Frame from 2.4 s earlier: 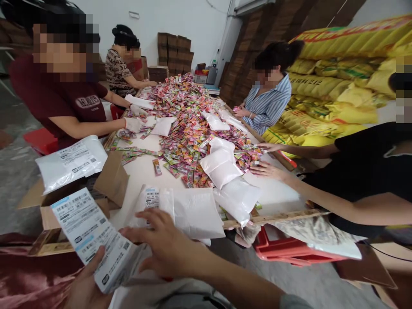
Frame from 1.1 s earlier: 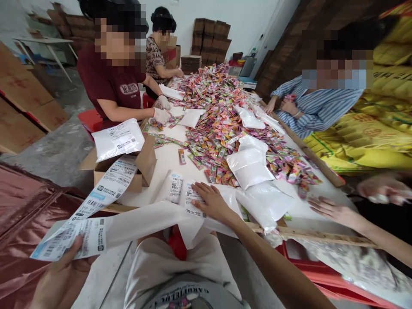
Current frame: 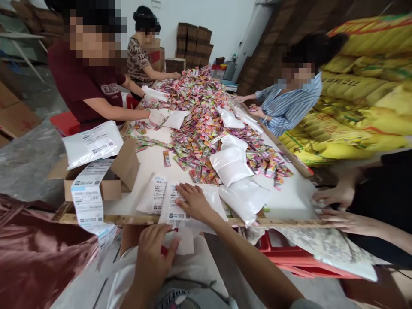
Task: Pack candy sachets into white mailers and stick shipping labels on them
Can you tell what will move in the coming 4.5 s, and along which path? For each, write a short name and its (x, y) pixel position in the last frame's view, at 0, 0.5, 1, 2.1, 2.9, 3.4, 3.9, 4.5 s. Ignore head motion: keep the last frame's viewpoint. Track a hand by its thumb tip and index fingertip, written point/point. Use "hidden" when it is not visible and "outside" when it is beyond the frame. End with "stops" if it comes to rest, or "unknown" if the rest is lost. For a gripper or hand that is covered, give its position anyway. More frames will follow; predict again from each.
strip of shipping labels: (88, 202) (88, 202) (88, 202) (88, 202) (88, 202) (92, 209) (95, 217) (93, 216)
white mailer: (153, 195) (153, 195) (153, 195) (153, 195) outside hidden hidden hidden
white mailer: (192, 206) (192, 206) (192, 206) (178, 214) hidden hidden hidden hidden
white mailer: (230, 165) (230, 165) (230, 165) (230, 165) (230, 165) (232, 163) (223, 156) (170, 197)
left hand: (172, 237)/(170, 228) (182, 240)/(184, 246) (161, 260)/(163, 262) (118, 243)/(118, 233) unknown
right hand: (175, 200)/(176, 186) (173, 206)/(176, 186) (171, 214)/(174, 185) (166, 191)/(169, 183) unknown

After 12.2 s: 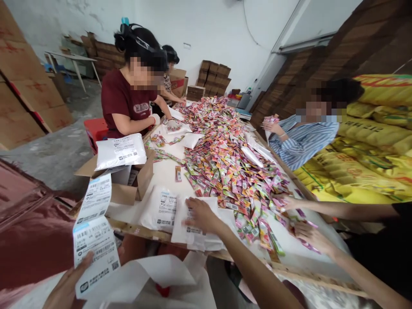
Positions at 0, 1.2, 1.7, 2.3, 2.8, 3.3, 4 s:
strip of shipping labels: hidden (114, 231) (113, 233) (112, 235) (115, 233) (126, 221) (98, 230)
white mailer: hidden hidden (175, 221) (205, 225) (194, 209) stops

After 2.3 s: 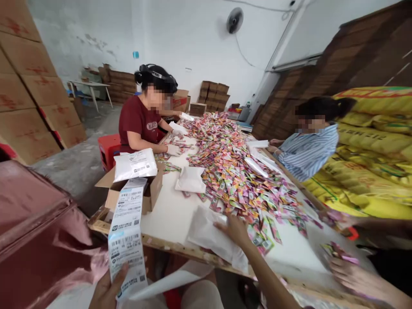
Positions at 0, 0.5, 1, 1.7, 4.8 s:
strip of shipping labels: (127, 245) (131, 241) (142, 228) (113, 239) (123, 204)
white mailer: (216, 234) (176, 220) stops
white mailer: (256, 167) (256, 167) (256, 167) (256, 167) (261, 154)
left hand: (128, 259)/(132, 254) (137, 267)/(136, 255) (137, 247)/(145, 244) (126, 255)/(128, 249) unknown
right hand: (216, 222)/(223, 216) (197, 237)/(194, 247) (145, 282)/(138, 282) (189, 209)/(196, 196) (272, 161)/(274, 158)

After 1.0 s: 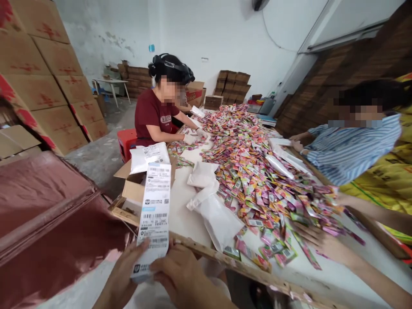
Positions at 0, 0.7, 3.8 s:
strip of shipping labels: (153, 221) (128, 227) (137, 196)
white mailer: (279, 167) (279, 167) (287, 153)
left hand: (147, 240)/(156, 237) (138, 245)/(140, 239) unknown
right hand: (154, 276)/(148, 275) (200, 207)/(208, 195) (301, 161)/(303, 158)

